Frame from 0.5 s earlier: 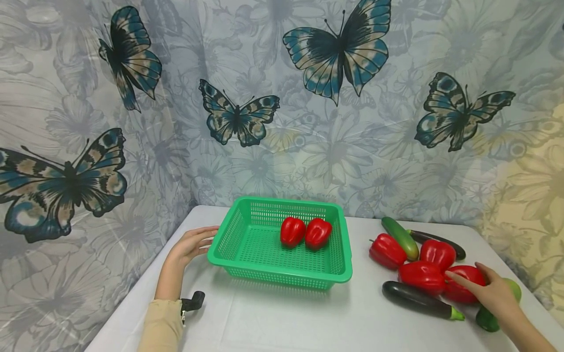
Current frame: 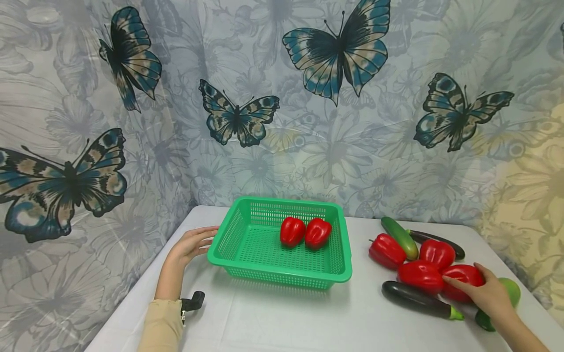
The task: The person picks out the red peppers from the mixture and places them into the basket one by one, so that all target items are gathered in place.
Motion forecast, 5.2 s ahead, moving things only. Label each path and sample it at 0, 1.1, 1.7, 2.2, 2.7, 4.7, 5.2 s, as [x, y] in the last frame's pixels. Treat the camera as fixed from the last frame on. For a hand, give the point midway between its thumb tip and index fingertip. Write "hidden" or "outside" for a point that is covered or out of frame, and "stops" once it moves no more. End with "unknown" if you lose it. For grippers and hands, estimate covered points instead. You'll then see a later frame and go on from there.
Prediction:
right hand: [482, 273] [483, 272] [482, 270] [482, 270] [493, 264] unknown

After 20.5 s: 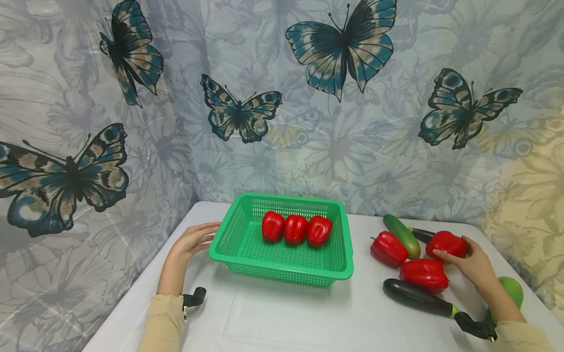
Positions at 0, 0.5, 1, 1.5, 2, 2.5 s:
red bell pepper: hidden hidden [419, 229] [397, 223] [375, 222] [358, 223]

